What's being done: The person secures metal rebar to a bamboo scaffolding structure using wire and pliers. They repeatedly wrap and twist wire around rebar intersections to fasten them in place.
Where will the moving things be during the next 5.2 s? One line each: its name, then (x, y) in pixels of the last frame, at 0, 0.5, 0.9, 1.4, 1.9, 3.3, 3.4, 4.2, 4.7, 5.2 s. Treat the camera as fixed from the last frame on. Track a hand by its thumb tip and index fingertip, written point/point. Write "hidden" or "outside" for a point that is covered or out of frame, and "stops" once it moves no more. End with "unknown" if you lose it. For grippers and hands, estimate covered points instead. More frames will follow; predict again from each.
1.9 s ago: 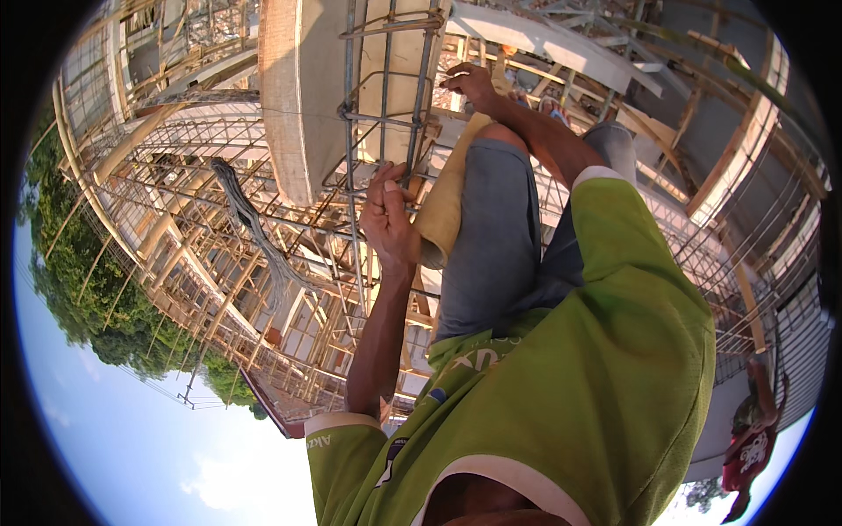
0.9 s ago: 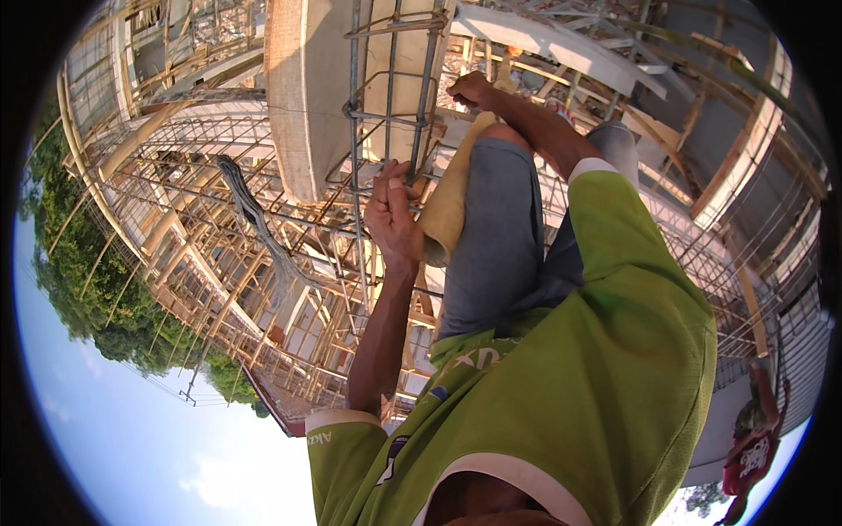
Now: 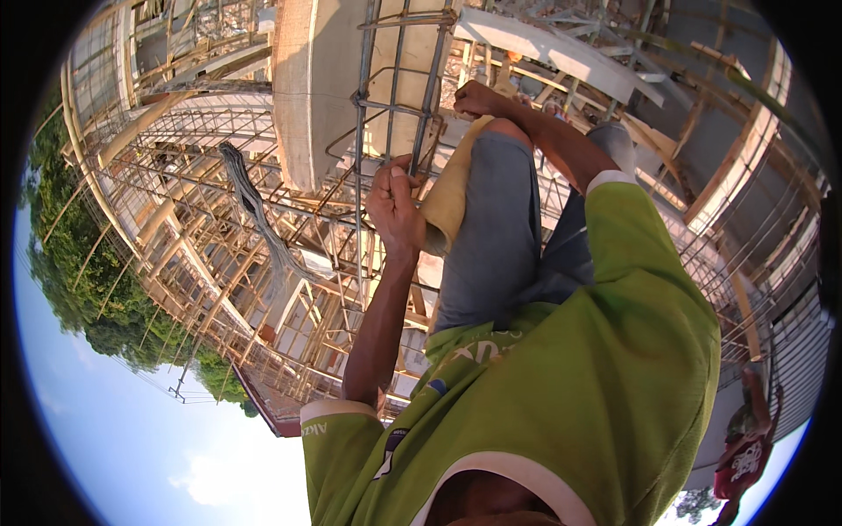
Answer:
thin metal tie wire: (434, 116) (426, 137) (428, 137) (429, 130) (434, 123) (460, 102) (460, 106) (435, 113) stops
left hand: (397, 169)/(409, 159) (401, 157)/(416, 152) (404, 156)/(418, 154) (382, 164)/(393, 176) (406, 171)/(400, 185) (486, 107)/(503, 108) (486, 127)/(508, 118) (403, 128)/(411, 119) (417, 126)/(432, 126) (419, 125)/(434, 128)
right hand: (455, 109)/(463, 110) (454, 140)/(433, 126) (453, 134)/(447, 131) (470, 96)/(472, 99) (469, 64)/(463, 74) (459, 92)/(456, 90) (454, 90)/(451, 86) (447, 87)/(446, 92) (449, 86)/(453, 92) (444, 90)/(444, 97)

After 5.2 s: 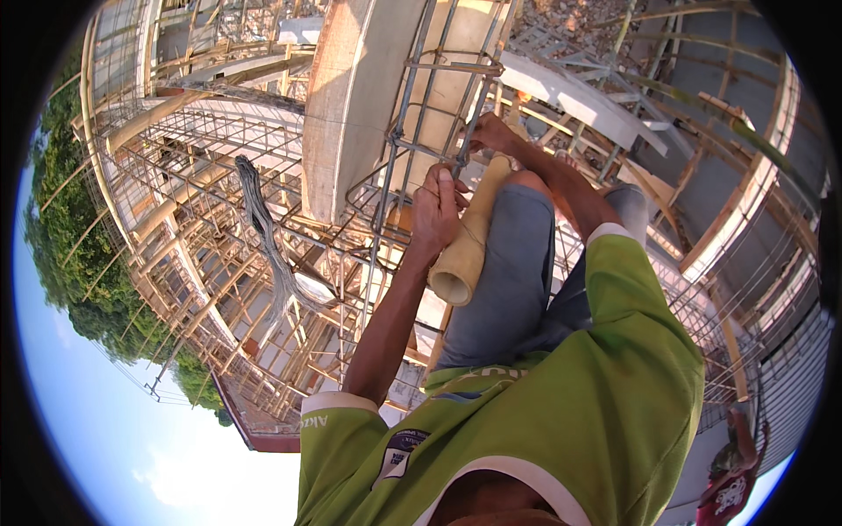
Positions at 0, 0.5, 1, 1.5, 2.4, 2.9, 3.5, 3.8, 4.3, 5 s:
right hand: (464, 132)/(464, 138) (467, 136)/(468, 143) (478, 135)/(473, 141) (479, 129)/(483, 127) (488, 131)/(473, 129) (478, 124)/(471, 122) (479, 133)/(477, 128) (475, 136)/(474, 137) (486, 131)/(479, 125) (473, 145)/(471, 136)

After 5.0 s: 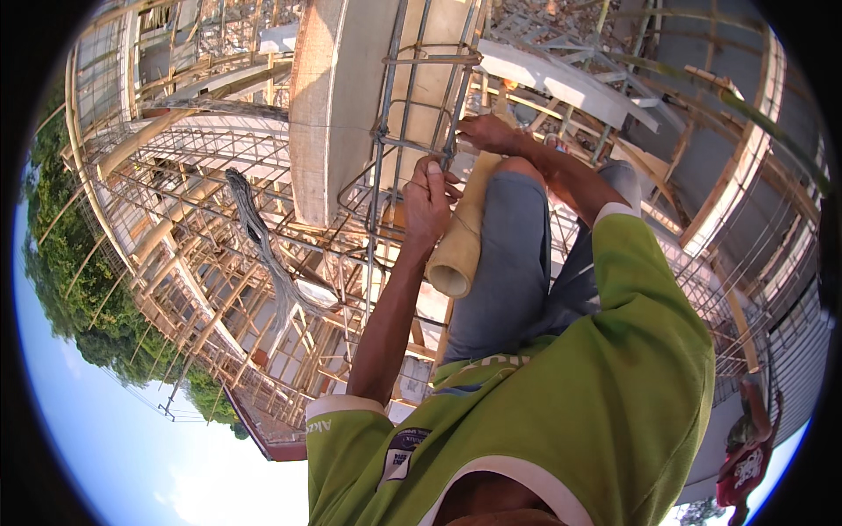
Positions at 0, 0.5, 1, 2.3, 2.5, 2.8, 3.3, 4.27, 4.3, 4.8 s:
thin metal tie wire: (447, 150) (448, 149) (453, 146) hidden hidden hidden (316, 206) (353, 229) (357, 226) (480, 270)
left hand: (433, 163)/(443, 162) (433, 162)/(444, 161) (437, 162)/(446, 157) (445, 144)/(455, 149) (439, 132)/(453, 138) (373, 146)/(413, 150) (307, 213)/(321, 199) (358, 245)/(377, 238) (364, 245)/(384, 237) (464, 274)/(475, 261)
right hand: (461, 137)/(458, 128) (457, 118)/(468, 123) (469, 125)/(466, 120) (549, 183)/(552, 164) (533, 234)/(544, 192) (540, 251)/(540, 232) (511, 280)/(505, 277) (589, 262)/(590, 261) (585, 258)/(586, 257) (479, 263)/(486, 271)

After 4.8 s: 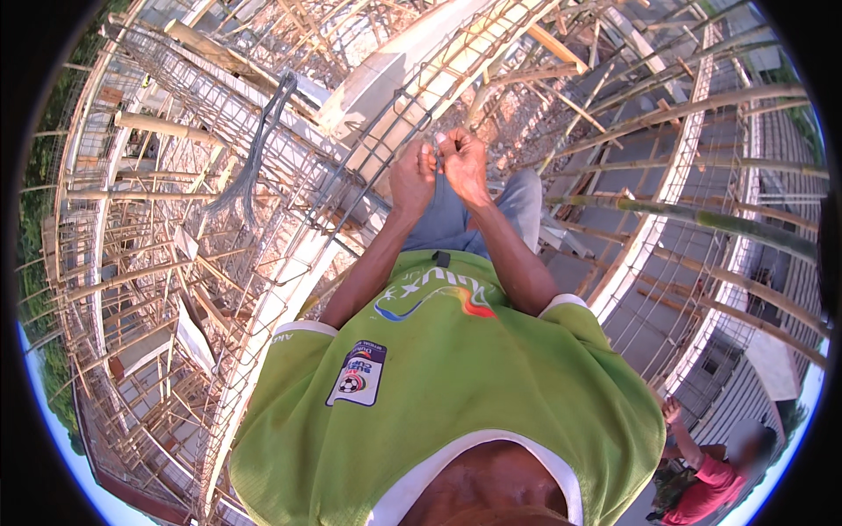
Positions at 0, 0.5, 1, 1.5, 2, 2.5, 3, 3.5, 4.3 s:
thin metal tie wire: (435, 147) (450, 152) (497, 187) (509, 188) (504, 196) (557, 205) (548, 215) (525, 185) hidden
left hand: (426, 145)/(430, 151) (448, 156)/(450, 160) (492, 187)/(494, 200) (479, 194)/(483, 206) (480, 205)/(469, 226) (525, 232)/(528, 242) (516, 228)/(514, 238) (486, 203)/(491, 211) (441, 217)/(448, 229)
right hand: (440, 134)/(440, 147) (452, 147)/(452, 160) (521, 162)/(510, 167) (546, 153)/(539, 154) (545, 155)/(537, 160) (599, 176)/(589, 184) (597, 189)/(588, 196) (573, 164)/(559, 167) (521, 186)/(540, 161)

